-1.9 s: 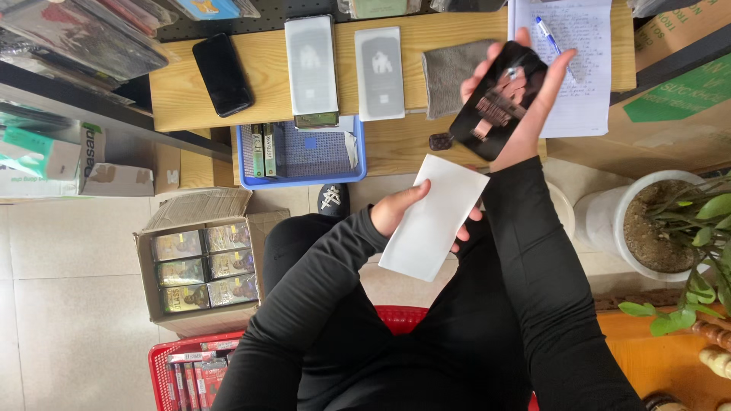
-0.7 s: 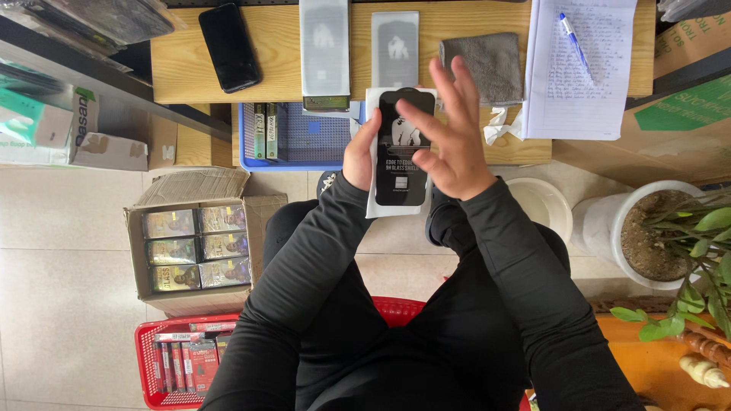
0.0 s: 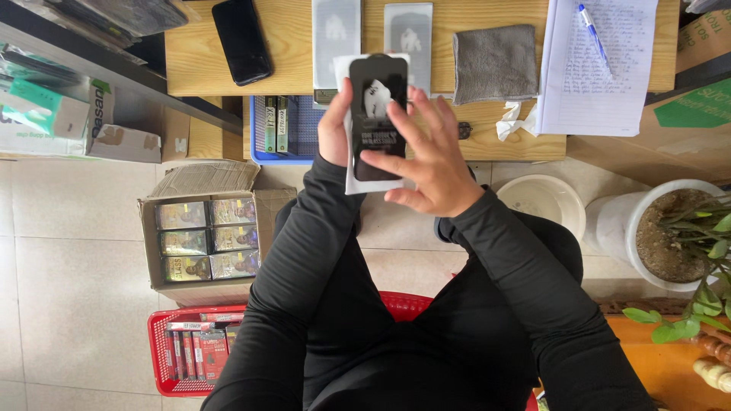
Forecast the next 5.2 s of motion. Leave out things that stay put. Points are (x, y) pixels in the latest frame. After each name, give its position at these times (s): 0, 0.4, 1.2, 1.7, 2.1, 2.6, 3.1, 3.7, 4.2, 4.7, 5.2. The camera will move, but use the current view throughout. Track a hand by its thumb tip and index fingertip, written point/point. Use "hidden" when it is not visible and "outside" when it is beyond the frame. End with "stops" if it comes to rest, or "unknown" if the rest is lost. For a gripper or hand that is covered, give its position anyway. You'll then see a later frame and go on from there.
black glass screen protector with gorilla logo: (378, 118) (412, 147) (390, 119) (420, 148) (374, 103) (401, 124) (421, 148) (416, 133) (413, 127) (371, 101) (348, 81)
translucent white sleeve: (376, 123) (403, 149) (386, 129) (409, 152) (374, 121) (393, 134) (411, 154) (405, 146) (402, 140) (365, 114) (348, 101)
left hand: (348, 85)/(403, 84) (397, 113)/(440, 125) (357, 85)/(403, 80) (407, 111)/(450, 135) (340, 75)/(394, 73) (371, 86)/(421, 84) (412, 110)/(451, 146) (396, 109)/(438, 107) (388, 100)/(424, 95) (338, 77)/(399, 74) (305, 66)/(318, 33)
right hand: (388, 205)/(361, 159) (450, 151)/(425, 100) (390, 194)/(365, 144) (453, 143)/(429, 86) (374, 218)/(350, 172) (398, 187)/(371, 136) (447, 147)/(427, 84) (449, 133)/(440, 71) (448, 130)/(445, 68) (423, 154)/(401, 108) (394, 194)/(373, 144)

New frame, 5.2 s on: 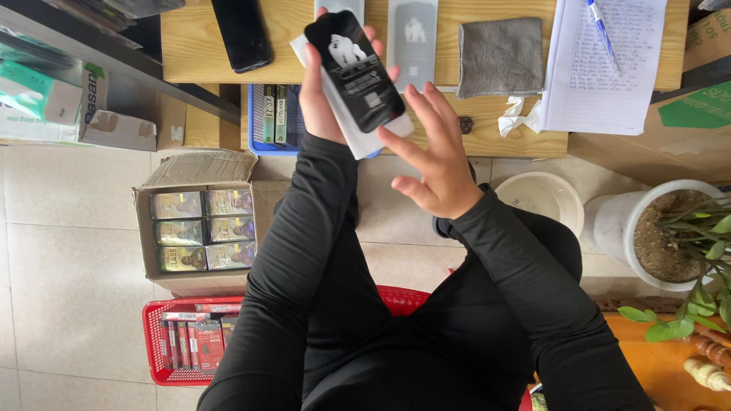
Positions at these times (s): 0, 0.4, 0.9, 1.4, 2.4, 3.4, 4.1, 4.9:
black glass screen protector with gorilla logo: (354, 71) (359, 77) (364, 82) (376, 94) (409, 121) (444, 126) (475, 125) (471, 118)
translucent white sleeve: (353, 91) (358, 95) (363, 97) (376, 110) (389, 122) (408, 122) (392, 114) (426, 135)
left hand: (310, 54)/(325, 20) (311, 57)/(332, 22) (316, 57)/(342, 25) (323, 58)/(390, 50) (397, 91)/(422, 57) (413, 139)/(424, 63) (386, 113)/(397, 46) (430, 110)/(444, 99)
right hand: (399, 189)/(379, 137) (412, 184)/(388, 134) (403, 195)/(380, 144) (400, 203)/(375, 158) (423, 166)/(395, 132) (468, 99)/(451, 69) (530, 93)/(462, 68) (523, 89)/(467, 65)

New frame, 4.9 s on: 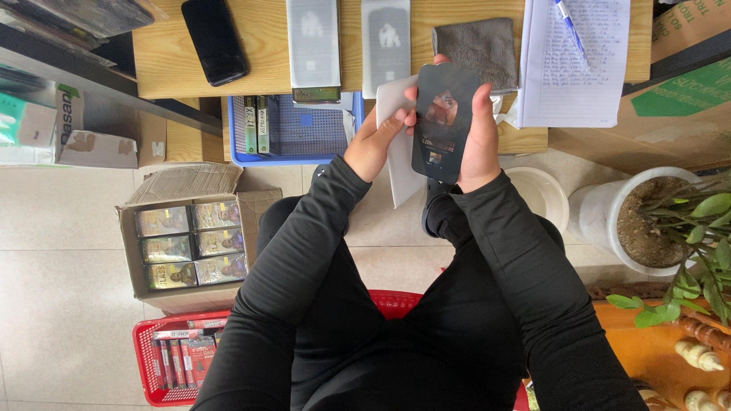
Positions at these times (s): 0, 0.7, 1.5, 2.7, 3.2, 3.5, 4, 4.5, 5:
black glass screen protector with gorilla logo: (443, 121) (444, 119) (418, 112) (412, 127) (472, 113) (527, 88) (512, 102) (494, 112) (426, 144)
translucent white sleeve: (402, 139) (398, 138) (400, 136) (402, 139) (420, 163) (404, 154) (414, 178) (414, 180) (426, 153)
left hand: (404, 114)/(417, 102) (406, 110)/(420, 118) (416, 115)/(427, 97) (381, 105)/(443, 130) (422, 135)/(445, 154) (418, 145)/(415, 149) (432, 177)/(434, 173) (436, 177)/(436, 175) (428, 136)/(424, 137)
right hand: (489, 91)/(436, 69) (491, 77)/(425, 70) (462, 77)/(449, 59) (449, 112)/(444, 72) (540, 68)/(492, 34) (620, 46)/(563, 16) (595, 42)/(520, 33) (556, 49)/(489, 48) (445, 97)/(419, 94)

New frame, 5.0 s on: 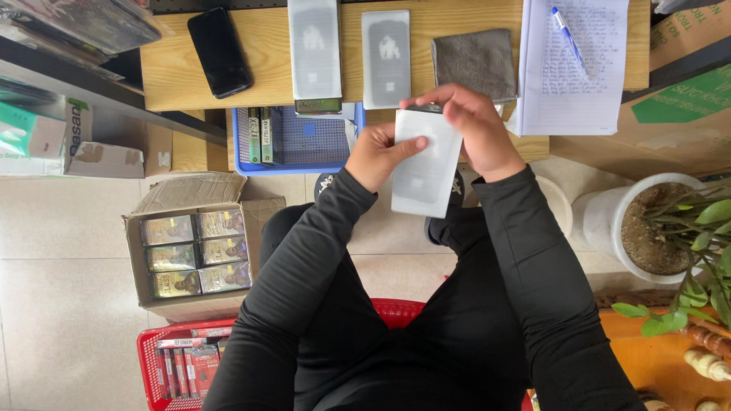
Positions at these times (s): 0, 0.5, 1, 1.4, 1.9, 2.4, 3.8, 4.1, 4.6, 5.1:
black glass screen protector with gorilla logo: (425, 154) (402, 150) (368, 120) (368, 110) (425, 143) (418, 142) (390, 144) (363, 150) (348, 102) (377, 77)
translucent white sleeve: (425, 162) (400, 149) (366, 119) (366, 110) (425, 142) (417, 141) (388, 143) (361, 150) (345, 101) (375, 77)
left hand: (427, 146)/(424, 146) (417, 134)/(409, 134) (370, 90)/(366, 96) (356, 93)/(363, 103) (427, 133)/(411, 135) (435, 142)/(412, 137) (399, 115)/(394, 107) (313, 70)/(339, 84) (348, 75)/(359, 88) (385, 118)/(380, 106)
right hand: (442, 109)/(418, 105) (417, 126)/(420, 120) (380, 164)/(386, 159) (361, 164)/(367, 163) (435, 102)/(432, 119) (455, 91)/(461, 96) (429, 98)/(415, 118) (384, 160)/(425, 166) (386, 146)/(383, 171) (410, 121)/(403, 139)

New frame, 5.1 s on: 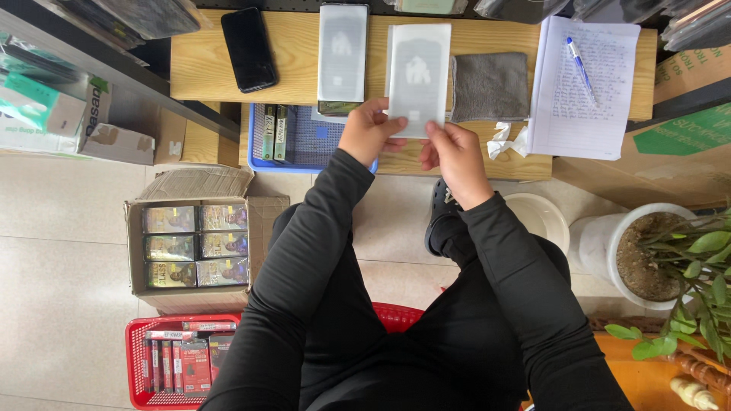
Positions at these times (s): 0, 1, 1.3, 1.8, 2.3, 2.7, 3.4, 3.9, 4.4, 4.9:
black glass screen protector with gorilla logo: (417, 82) (346, 52) stops
translucent white sleeve: (417, 81) (346, 51) stops
black glass screen protector with gorilla logo: (424, 62) (424, 62) (424, 62) (407, 69) (420, 90) (396, 139) (346, 117) (393, 126) (412, 112) (405, 105)
translucent white sleeve: (426, 61) (426, 61) (426, 61) (407, 68) (421, 89) (399, 141) (344, 115) (394, 126) (414, 129) (404, 131)
left hand: (407, 125)/(402, 113) (343, 87)/(330, 71) (364, 98)/(340, 71) (370, 103)/(343, 71) (374, 95)/(351, 64) (363, 108)/(410, 101) (314, 96)/(374, 94) (352, 98)/(418, 107) (367, 109)/(429, 124) (358, 106)/(421, 124)
right hand: (431, 130)/(422, 146) (405, 159)/(404, 165) (406, 150)/(408, 159) (420, 103)/(427, 118) (426, 122)/(426, 132) (416, 167)/(412, 172) (402, 138)/(408, 121) (395, 170)/(395, 186) (395, 183)/(396, 182) (401, 173)/(407, 177)

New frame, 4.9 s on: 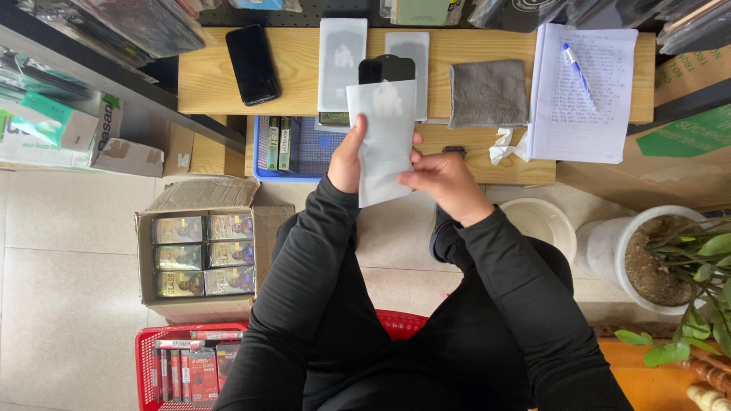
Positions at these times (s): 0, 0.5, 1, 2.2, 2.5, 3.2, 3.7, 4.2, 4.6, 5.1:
black glass screen protector with gorilla logo: (386, 118) (458, 179) (533, 124) (416, 164) (390, 143) (413, 160) (414, 158) (392, 139) (418, 169) (420, 169)
translucent white sleeve: (383, 143) (447, 204) (459, 227) (410, 165) (383, 145) (405, 161) (410, 158) (383, 146) (408, 168) (410, 169)
left hand: (354, 117)/(416, 133) (431, 179)/(484, 206) (454, 207)/(496, 227) (389, 137)/(421, 133) (354, 114)/(399, 113) (395, 134)/(430, 133) (394, 136)/(434, 145) (359, 111)/(416, 118) (403, 141)/(443, 167) (403, 148)/(445, 158)
right hand: (399, 181)/(405, 185) (513, 150)/(459, 106) (603, 88)/(565, 65) (439, 163)/(423, 115) (403, 218)/(371, 170) (427, 194)/(400, 145) (441, 192)/(433, 130) (392, 231)/(360, 188) (439, 188)/(413, 138) (463, 170)/(454, 111)

